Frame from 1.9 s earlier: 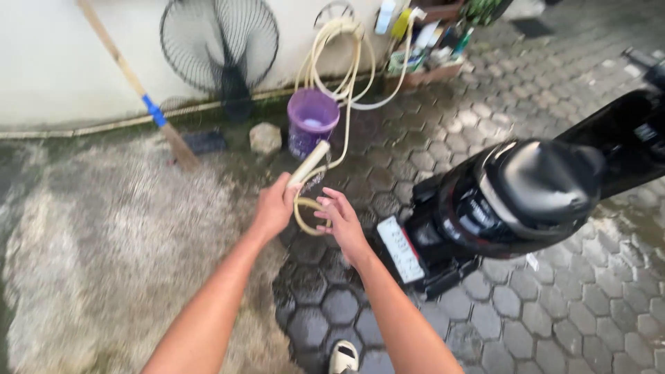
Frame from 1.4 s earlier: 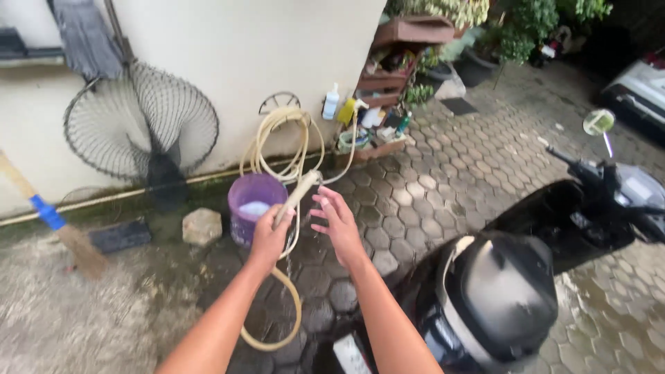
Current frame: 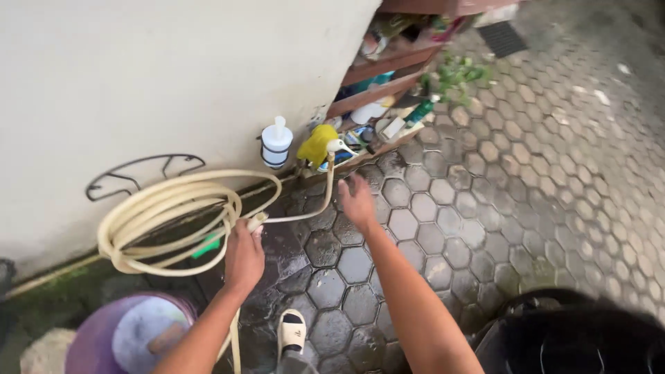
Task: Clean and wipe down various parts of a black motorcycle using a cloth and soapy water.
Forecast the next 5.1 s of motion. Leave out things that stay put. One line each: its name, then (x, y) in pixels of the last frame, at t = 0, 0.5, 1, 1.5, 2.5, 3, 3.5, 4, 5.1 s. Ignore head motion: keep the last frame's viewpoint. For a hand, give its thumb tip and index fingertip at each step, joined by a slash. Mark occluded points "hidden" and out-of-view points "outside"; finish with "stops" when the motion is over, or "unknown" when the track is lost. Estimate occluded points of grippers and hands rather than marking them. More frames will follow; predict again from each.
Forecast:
beige garden hose: (187, 220) (265, 205) (342, 221) (332, 215) (268, 193) (294, 180) (271, 167) (285, 184) (284, 174)
white tap handle: (342, 146) (369, 153) (425, 134) stops
left hand: (258, 230)/(252, 224) (346, 175)/(340, 166) (395, 150)/(387, 147) (219, 201)/(225, 187) (218, 200)/(215, 193) (204, 234)/(194, 212) (226, 156)/(223, 173) (185, 198)/(192, 207) (206, 229)/(216, 238)
right hand: (342, 182)/(353, 174) (368, 163)/(362, 164) (357, 237)/(352, 213) (366, 184)/(371, 184) (346, 193)/(336, 196) (305, 138)/(306, 132) (237, 199)/(228, 198) (352, 190)/(351, 180) (355, 272)/(355, 276)

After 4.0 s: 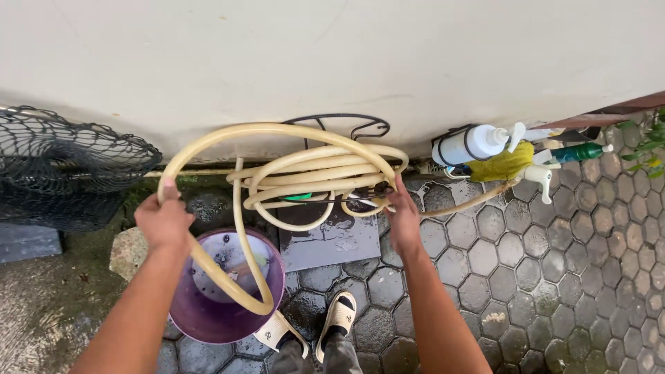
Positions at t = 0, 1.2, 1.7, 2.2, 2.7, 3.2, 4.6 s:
beige garden hose: (306, 177) (322, 140) (300, 153) (266, 172) (282, 138) (283, 165) (308, 179)
left hand: (171, 181)/(181, 192) (212, 202)/(223, 212) (300, 205)/(279, 187) (383, 223)/(405, 201) (279, 125)/(252, 115) (190, 188)/(151, 144) (258, 236)/(254, 196)
right hand: (396, 196)/(398, 179) (377, 272)/(377, 276) (414, 226)/(423, 226) (385, 238)/(387, 233) (367, 154)/(374, 148) (287, 156)/(289, 143) (348, 235)/(363, 204)

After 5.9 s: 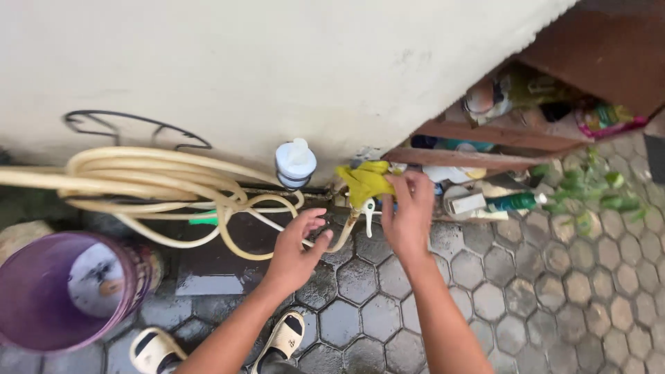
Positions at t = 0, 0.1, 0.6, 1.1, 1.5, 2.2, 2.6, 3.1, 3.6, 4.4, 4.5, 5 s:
yellow and grey cloth: (367, 182) (374, 195) (231, 309) outside outside hidden hidden hidden hidden hidden hidden hidden
left hand: (330, 236)/(322, 209) (345, 256)/(314, 204) (160, 297)/(217, 274) outside outside unknown
right hand: (387, 197)/(388, 179) (397, 222)/(401, 200) (265, 335)/(278, 286) outside outside outside unknown

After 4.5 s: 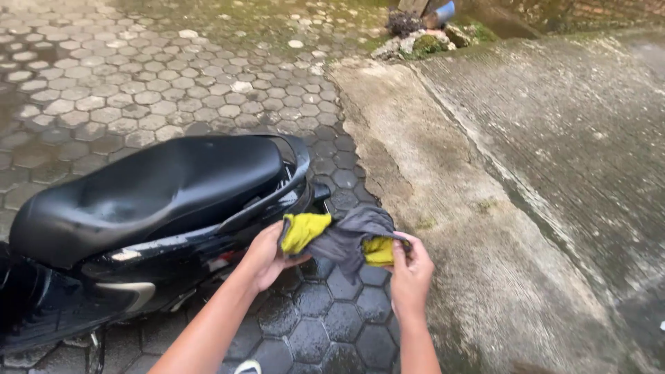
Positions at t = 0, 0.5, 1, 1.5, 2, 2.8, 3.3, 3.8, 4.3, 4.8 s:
yellow and grey cloth: (341, 238) (367, 207) (412, 160) (439, 124) (418, 126) (456, 106) (403, 115) (328, 132) (271, 162) (220, 170)
left hand: (287, 223)/(300, 221) (349, 207)/(353, 192) (416, 157)/(409, 127) (395, 89)/(400, 86) (383, 95)/(387, 91) (446, 87)/(444, 97) (402, 99)/(399, 94) (316, 123)/(312, 121) (287, 204)/(235, 154) (218, 168)/(229, 166)
right hand: (394, 242)/(391, 235) (376, 191)/(373, 177) (442, 145)/(439, 146) (482, 121)/(481, 120) (470, 113)/(462, 111) (473, 81)/(469, 87) (424, 118)/(417, 104) (347, 148)/(342, 96) (279, 178)/(273, 147) (222, 194)/(222, 152)

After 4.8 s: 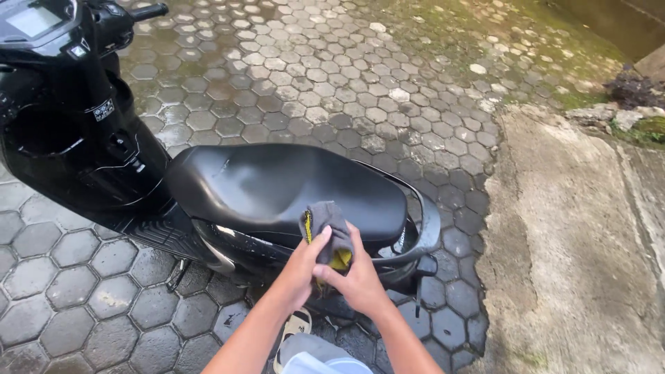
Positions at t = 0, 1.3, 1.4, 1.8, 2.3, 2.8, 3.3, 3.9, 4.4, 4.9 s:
yellow and grey cloth: (326, 235) (316, 169) (314, 168) (311, 157) (313, 160) (352, 170) (342, 163) (323, 148) (268, 139) (219, 146)
left hand: (325, 232)/(335, 226) (299, 183)/(311, 165) (310, 173)/(318, 149) (322, 139)/(323, 126) (309, 174)/(318, 155) (364, 161)/(366, 146) (345, 170)/(350, 151) (326, 131)/(326, 115) (266, 123)/(263, 117) (213, 131)/(214, 134)
right hand: (315, 271)/(337, 219) (346, 186)/(371, 176) (327, 177)/(355, 165) (327, 145)/(343, 140) (311, 181)/(332, 166) (373, 161)/(384, 151) (349, 173)/(369, 162) (331, 131)/(341, 123) (267, 117)/(277, 116) (213, 124)/(222, 133)

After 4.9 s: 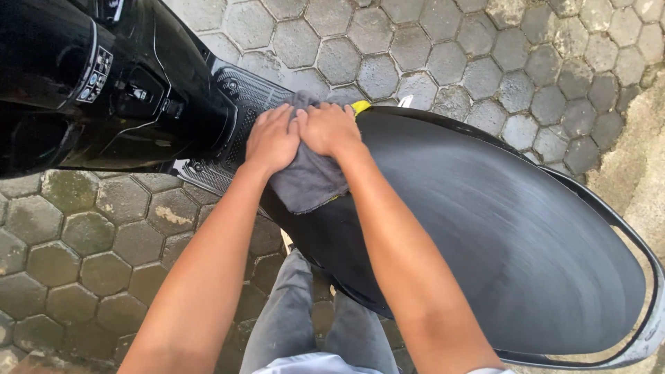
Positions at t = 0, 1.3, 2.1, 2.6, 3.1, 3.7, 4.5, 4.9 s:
yellow and grey cloth: (309, 156) (505, 287) (400, 277) (268, 217) (365, 314) outside outside outside
left hand: (295, 123)/(288, 109) (513, 327)/(525, 288) (368, 280)/(353, 253) (236, 209)/(205, 184) (365, 341)/(345, 302) outside outside outside
right hand: (299, 116)/(308, 117) (510, 317)/(549, 297) (375, 301)/(404, 282) (242, 234)/(209, 211) (367, 358)/(355, 337) outside outside outside

